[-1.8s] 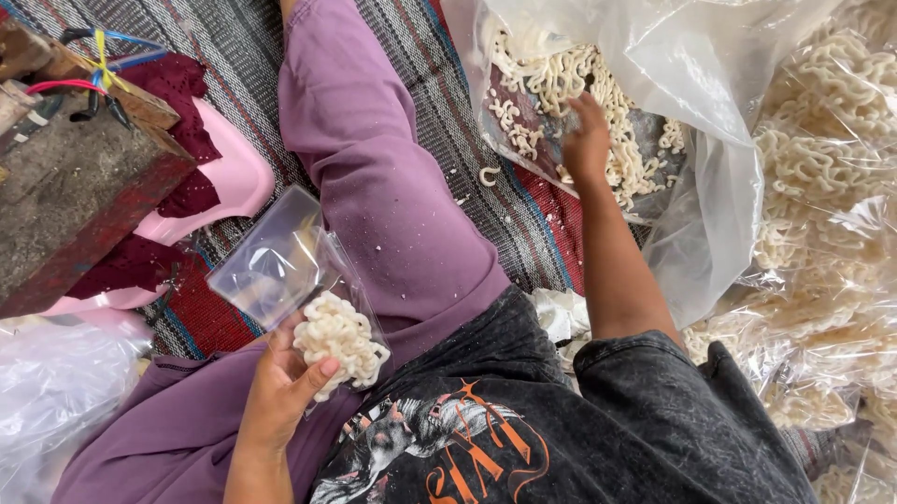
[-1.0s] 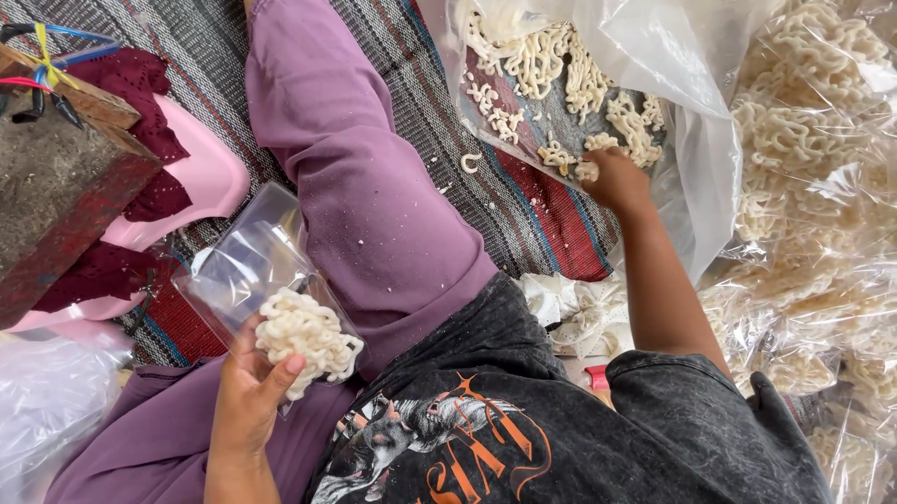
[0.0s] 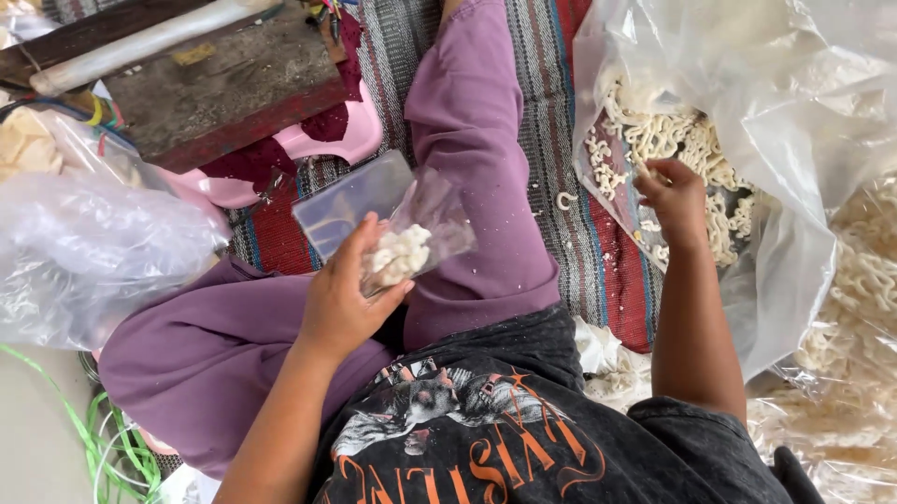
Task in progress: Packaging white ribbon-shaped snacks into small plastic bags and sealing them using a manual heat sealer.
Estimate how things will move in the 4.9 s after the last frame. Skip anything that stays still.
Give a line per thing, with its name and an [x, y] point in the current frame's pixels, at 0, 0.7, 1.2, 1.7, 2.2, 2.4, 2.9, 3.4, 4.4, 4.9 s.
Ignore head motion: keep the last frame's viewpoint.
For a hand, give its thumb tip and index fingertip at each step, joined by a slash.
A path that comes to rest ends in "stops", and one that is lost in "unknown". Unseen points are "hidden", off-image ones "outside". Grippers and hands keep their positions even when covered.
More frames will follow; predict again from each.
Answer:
small clear bag filled with white snack: [409, 245] [429, 274] [399, 270] [351, 269] [226, 136] [230, 125] [212, 155] [293, 240] hidden hidden
large clear plastic sack of snacks: [743, 147] [743, 147] [743, 147] [743, 147] [743, 147] [743, 147] [743, 147] [743, 147] [743, 147] [721, 210]
left hand: [414, 283]/[372, 213] [443, 314]/[423, 238] [356, 260]/[369, 251] [300, 260]/[307, 242] [134, 92]/[153, 99] [126, 76]/[146, 82] [160, 125]/[176, 125] [158, 226]/[194, 213] outside unknown
right hand: [636, 179]/[645, 168] [462, 263]/[453, 229] [457, 235]/[455, 240] [420, 247]/[414, 239] [250, 44]/[255, 51] [248, 27]/[253, 37] [238, 79]/[227, 46] [400, 258]/[389, 190] outside/[894, 207] [650, 238]/[650, 226]

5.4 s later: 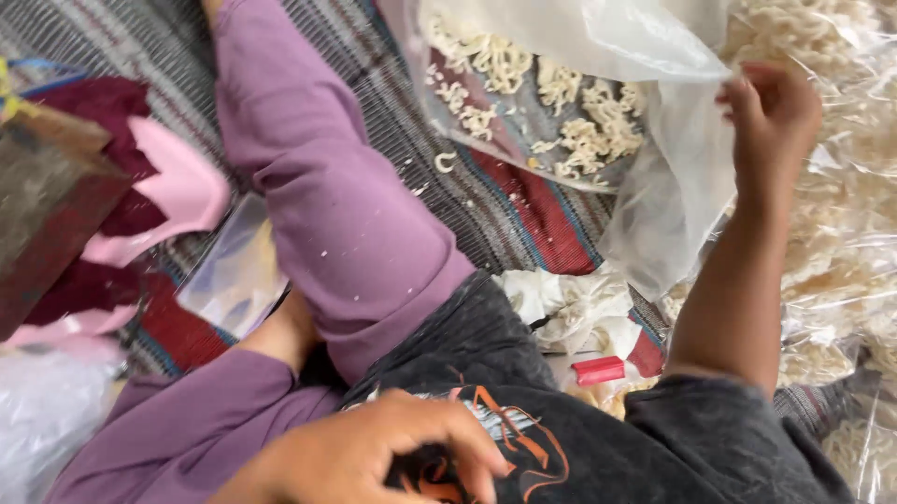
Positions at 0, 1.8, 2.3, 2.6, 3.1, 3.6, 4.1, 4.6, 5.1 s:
large clear plastic sack of snacks: [617, 84] hidden hidden [676, 96] [671, 98] [649, 73] [583, 97] stops
left hand: [452, 482]/[481, 434] [250, 216]/[248, 193] [226, 228]/[225, 208] [242, 230]/[242, 215] [230, 261]/[229, 243] [255, 270]/[254, 256] [242, 291]/[213, 276] [250, 298]/[204, 293] [256, 301]/[210, 290]

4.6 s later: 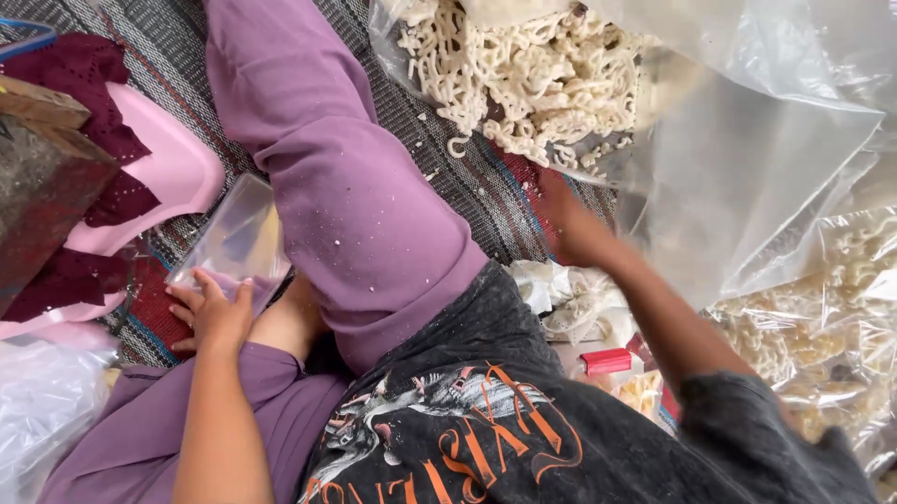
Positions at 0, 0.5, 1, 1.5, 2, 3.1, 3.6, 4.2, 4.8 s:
small clear plastic bag: hidden [232, 256] [185, 304] [199, 424] [289, 373] [221, 413] [219, 389] [165, 402] outside
white ribbon cracker: hidden hidden [580, 93] [563, 100] [296, 377] [237, 415] [231, 389] [179, 394] outside
crumpled white tissue: [554, 291] [548, 288] [543, 272] stops
left hand: [247, 279]/[196, 271] [254, 282]/[203, 269] [169, 328]/[101, 319] [172, 385]/[150, 346] [234, 359]/[234, 344] [217, 461]/[142, 348] [193, 439]/[177, 374] [94, 428]/[90, 421] outside
right hand: [549, 237]/[541, 195] [516, 272]/[534, 280] [557, 123]/[562, 85] [567, 105]/[568, 80] [292, 421]/[298, 370] [244, 427]/[261, 401] [262, 314]/[249, 323] [229, 340]/[209, 359] outside

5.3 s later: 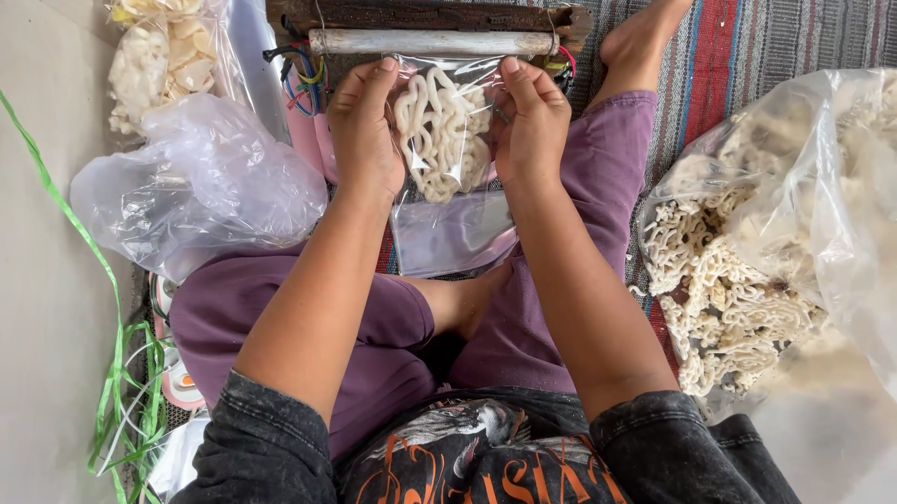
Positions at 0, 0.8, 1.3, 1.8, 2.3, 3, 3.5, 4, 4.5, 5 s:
small clear plastic bag: [446, 129] [548, 320] outside hidden hidden hidden hidden hidden hidden hidden
white ribbon cracker: [443, 133] [536, 324] outside hidden hidden hidden hidden hidden hidden hidden
small clear plastic bag: hidden hidden hidden [442, 234] [417, 235] [430, 243] [549, 304] [568, 349] [562, 348] [588, 368]
white ribbon cracker: hidden hidden hidden hidden [781, 340] [755, 368] [748, 329] [656, 344] [640, 337] [636, 348]
left hand: [389, 62]/[393, 74] [520, 308]/[525, 297] outside [441, 256]/[421, 217] [402, 238]/[379, 194] [401, 244]/[410, 204] [520, 285]/[542, 290] [567, 333]/[573, 309] [560, 335]/[563, 298] [576, 379]/[619, 281]
right hand: [509, 62]/[511, 69] [664, 308]/[626, 271] [666, 452]/[639, 415] [784, 311]/[809, 310] [789, 364]/[808, 346] [780, 382]/[784, 388] [809, 364]/[815, 347] [709, 372]/[709, 358] [688, 374]/[706, 362] [653, 361]/[671, 349]

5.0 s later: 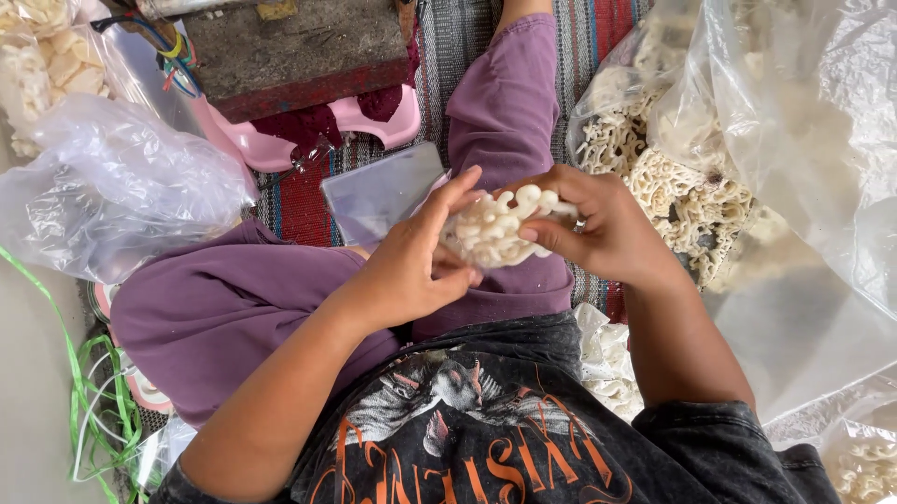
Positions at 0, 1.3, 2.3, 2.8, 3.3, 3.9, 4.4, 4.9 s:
small clear plastic bag: [469, 259] [451, 280] [434, 255] [414, 249] [393, 227] [333, 90] [321, 76] [317, 117]
white ribbon cracker: [502, 227] [464, 242] [431, 264] [411, 258] [390, 232] [331, 91] [318, 77] [317, 121]
left hand: [465, 274]/[476, 168] [479, 273]/[466, 186] [450, 270]/[439, 185] [375, 213]/[393, 176] [330, 196]/[336, 183] [261, 39]/[273, 51] [235, 8]/[245, 21] [275, 82]/[287, 79]
right hand: [514, 232]/[526, 215] [485, 195]/[483, 187] [479, 215]/[484, 210] [486, 201]/[473, 202] [470, 196]/[469, 192] [371, 13]/[365, 18] outside [340, 58]/[347, 37]

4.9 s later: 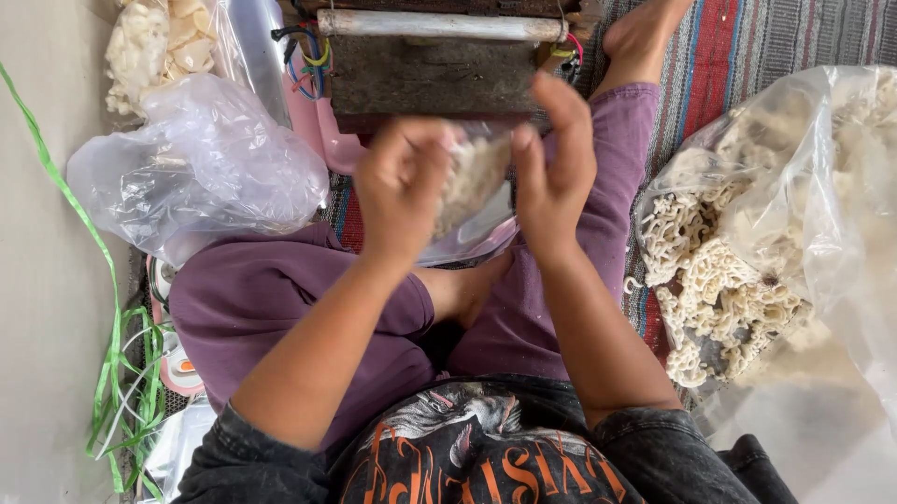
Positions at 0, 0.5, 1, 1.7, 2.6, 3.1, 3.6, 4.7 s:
small clear plastic bag: [471, 179] [598, 341] [895, 493] hidden hidden hidden hidden hidden
white ribbon cracker: [469, 182] [590, 344] outside hidden hidden hidden hidden hidden
small clear plastic bag: hidden hidden hidden [411, 209] [483, 245] [604, 325] [596, 323] [587, 324]
white ribbon cracker: hidden hidden hidden [739, 306] [723, 349] [678, 296] [672, 310] [637, 298]
left hand: [442, 137]/[454, 137] [603, 361]/[585, 252] [632, 376]/[638, 271] [394, 212]/[401, 183] [451, 234]/[464, 211] [600, 303]/[624, 281] [573, 295]/[598, 264] [545, 370]/[560, 321]
right hand: [517, 130]/[522, 107] [546, 384]/[542, 307] outside [704, 290]/[744, 269] [716, 359]/[718, 354] [652, 323]/[672, 307] [666, 337]/[676, 326] [672, 285]/[679, 255]

